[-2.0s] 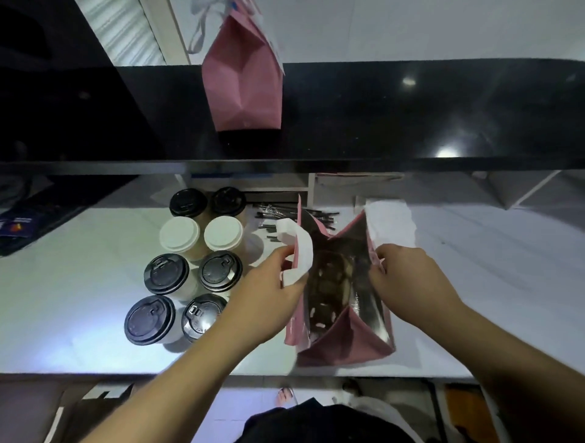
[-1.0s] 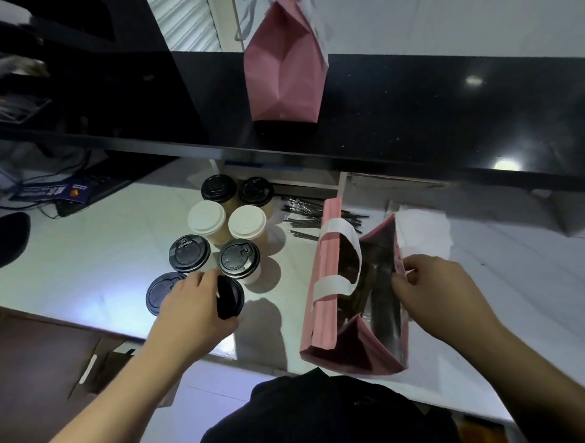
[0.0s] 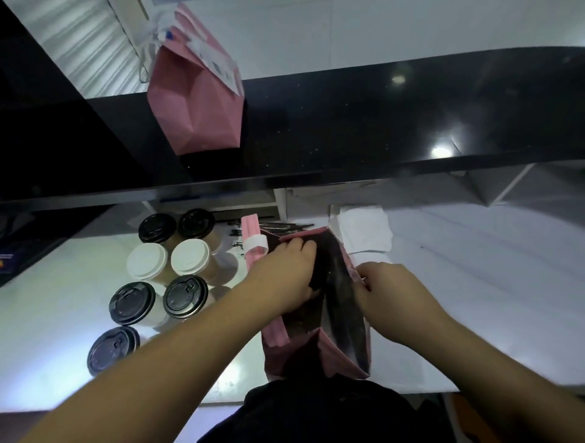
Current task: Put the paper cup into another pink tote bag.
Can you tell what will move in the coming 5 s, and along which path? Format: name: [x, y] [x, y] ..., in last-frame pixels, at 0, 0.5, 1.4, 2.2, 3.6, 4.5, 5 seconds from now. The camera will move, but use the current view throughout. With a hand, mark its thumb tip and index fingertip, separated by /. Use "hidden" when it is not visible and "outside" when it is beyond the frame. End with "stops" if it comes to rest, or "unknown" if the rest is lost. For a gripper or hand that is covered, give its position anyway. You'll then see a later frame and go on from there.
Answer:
pink tote bag with white handles: [315, 306] [308, 305] [300, 309] [290, 316] [303, 312] [293, 308] [323, 289]
white paper cup with black lid: [315, 269] [310, 273] [331, 269] stops
white paper cup with black lid: [115, 351] [115, 351] [115, 351] [118, 348] [314, 322] [315, 337] [325, 307]
left hand: [312, 289]/[310, 250] [307, 291]/[298, 256] [296, 252]/[303, 246] [131, 364]/[110, 343] [296, 327]/[321, 293] [299, 329]/[321, 313] [234, 217]/[237, 212]
right hand: [357, 274]/[365, 295] [355, 272]/[366, 294] [344, 274]/[344, 293] [317, 279]/[316, 297] [347, 284]/[359, 307] [348, 286]/[360, 304] [377, 270]/[380, 296]

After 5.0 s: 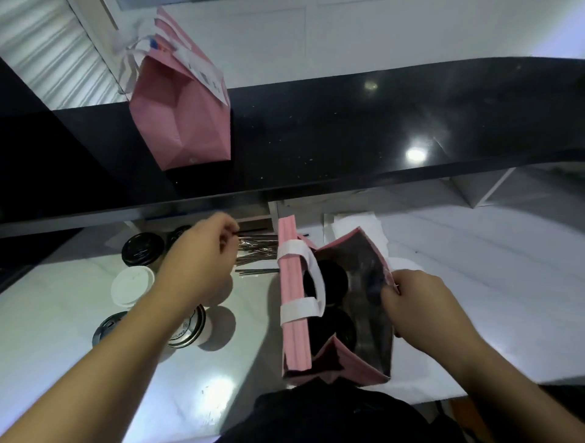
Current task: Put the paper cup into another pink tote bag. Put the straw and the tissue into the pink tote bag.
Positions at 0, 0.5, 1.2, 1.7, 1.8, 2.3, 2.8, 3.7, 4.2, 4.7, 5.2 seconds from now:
pink tote bag with white handles: [335, 306] [338, 302] [337, 300] [336, 310] [339, 315] [340, 314] [334, 312] [327, 311] [323, 305] [323, 292] [324, 285]
wrapped black straws: [257, 271] [276, 270] [259, 289] [273, 211] [312, 215] [325, 305] stops
left hand: [235, 236]/[238, 230] [258, 275]/[268, 268] [261, 292]/[255, 296] [294, 238]/[303, 223] [338, 249]/[347, 235] [340, 280]/[351, 259] [287, 343]/[286, 300] [239, 271]/[250, 269] [252, 250]/[265, 254] [263, 249]/[271, 250] [264, 254]/[272, 256]
right hand: [388, 283]/[394, 310] [377, 281]/[386, 306] [376, 279]/[387, 302] [376, 284]/[390, 306] [379, 283]/[391, 306] [383, 281]/[391, 300] [353, 257]/[350, 227] [381, 265]/[380, 277] [393, 283]/[395, 306] [350, 238]/[351, 233] [353, 260]/[345, 240]

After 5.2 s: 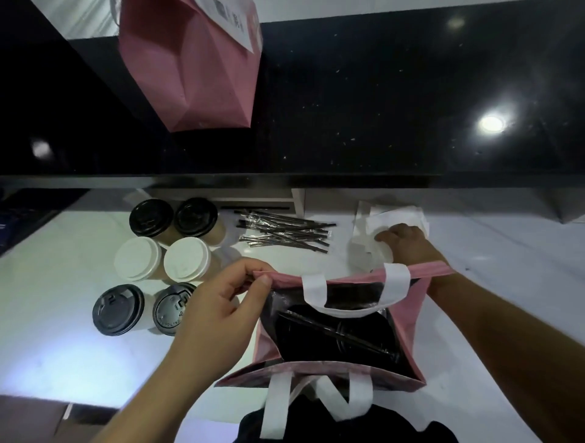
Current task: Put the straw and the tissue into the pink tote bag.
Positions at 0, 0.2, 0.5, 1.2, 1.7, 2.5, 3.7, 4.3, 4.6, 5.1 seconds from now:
pink tote bag with white handles: [334, 331] [333, 331] [333, 333] [332, 339] [327, 344] [323, 345] [329, 362] [329, 358] [329, 363] [330, 365]
white tissue: [395, 225] [395, 226] [395, 226] [419, 226] [442, 320] [312, 325] [328, 349] hidden hidden hidden
left hand: [264, 275]/[276, 274] [263, 276]/[276, 271] [261, 279]/[272, 275] [257, 273]/[273, 274] [259, 254]/[272, 264] [259, 249]/[270, 260] [255, 383]/[275, 343] [268, 337]/[263, 287] [262, 328]/[261, 304] [261, 323]/[279, 319]
right hand: [383, 265]/[379, 239] [380, 263]/[379, 244] [383, 259]/[386, 253] [453, 206]/[445, 212] [475, 309]/[457, 295] [320, 342]/[320, 338] [397, 394]/[386, 352] [393, 352]/[418, 291] [395, 344]/[408, 324] [406, 339]/[407, 328]

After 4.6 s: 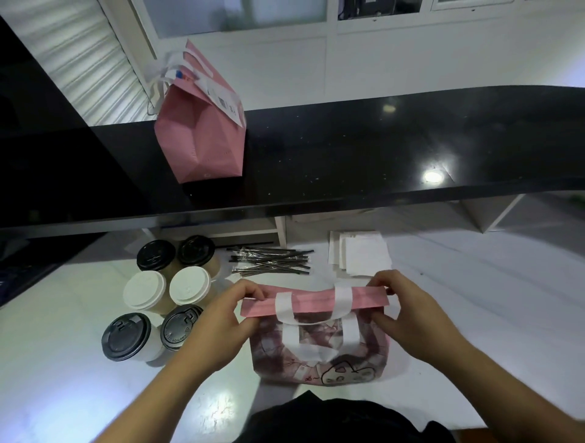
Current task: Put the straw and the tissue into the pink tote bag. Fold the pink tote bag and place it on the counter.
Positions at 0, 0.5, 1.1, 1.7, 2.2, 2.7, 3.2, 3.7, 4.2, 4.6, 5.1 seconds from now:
pink tote bag with white handles: [318, 333] [319, 335] [321, 340] [320, 337] [318, 338] [331, 323] [333, 172] [288, 105] [269, 115] [274, 120] [274, 120]
left hand: [263, 314]/[261, 296] [262, 314]/[276, 301] [302, 301]/[307, 300] [265, 304]/[274, 296] [260, 299]/[271, 292] [249, 265]/[252, 254] [258, 178]/[257, 157] [267, 133]/[256, 110] [250, 154]/[237, 131] [271, 193]/[262, 166] [412, 331]/[407, 283]
right hand: [366, 313]/[371, 291] [372, 304]/[371, 297] [337, 298]/[335, 302] [379, 304]/[368, 300] [359, 340]/[345, 288] [359, 276]/[370, 289] [337, 62]/[364, 69] [289, 29]/[296, 29] [256, 42]/[276, 62] [308, 167]/[329, 173] [446, 355]/[474, 333]

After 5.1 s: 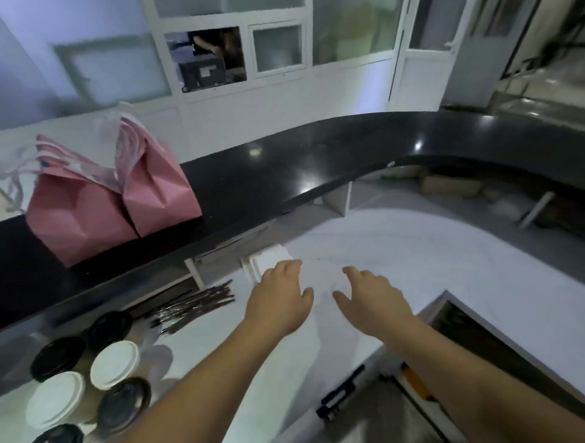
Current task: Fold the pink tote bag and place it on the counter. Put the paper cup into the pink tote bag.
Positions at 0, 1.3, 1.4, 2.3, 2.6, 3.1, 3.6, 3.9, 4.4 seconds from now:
pink tote bag with white handles: hidden hidden hidden hidden outside outside outside [446, 393] [310, 346]
left hand: [310, 283]/[297, 257] outside outside outside outside outside [565, 408]/[584, 436] [395, 387]/[414, 412] [249, 352]/[265, 364]

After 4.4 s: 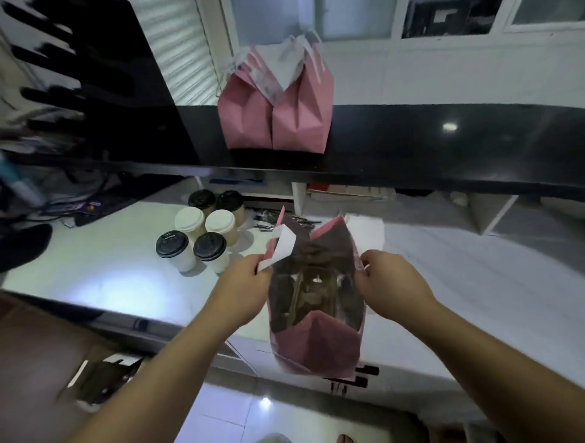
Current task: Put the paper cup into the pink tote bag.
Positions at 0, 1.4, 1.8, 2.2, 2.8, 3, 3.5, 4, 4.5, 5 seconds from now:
pink tote bag with white handles: [315, 297] [290, 262] [290, 278] [301, 265] [304, 263] [300, 263] [295, 263] [293, 262] [288, 257] [286, 255]
white paper cup with black lid: [212, 251] [211, 228] [305, 209] [314, 242] [315, 247] [311, 246] [305, 256] [297, 248] stops
white paper cup with black lid: [175, 249] [175, 249] [175, 249] [175, 249] [175, 249] [175, 249] [175, 249] [175, 249] [177, 244] [169, 223]
left hand: [267, 260]/[273, 277] [218, 240]/[207, 207] [308, 230]/[311, 182] [304, 257]/[315, 234] [305, 251]/[313, 234] [303, 255]/[309, 238] [295, 266]/[306, 238] [308, 214]/[316, 208] [188, 247]/[169, 232] [177, 229]/[159, 203]
right hand: [358, 268]/[362, 278] [316, 248]/[321, 262] [318, 247]/[325, 263] [336, 255]/[340, 270] [342, 255]/[348, 270] [339, 254]/[346, 268] [337, 259]/[341, 269] [331, 245]/[331, 259] [314, 242]/[315, 254] [309, 238]/[313, 251]

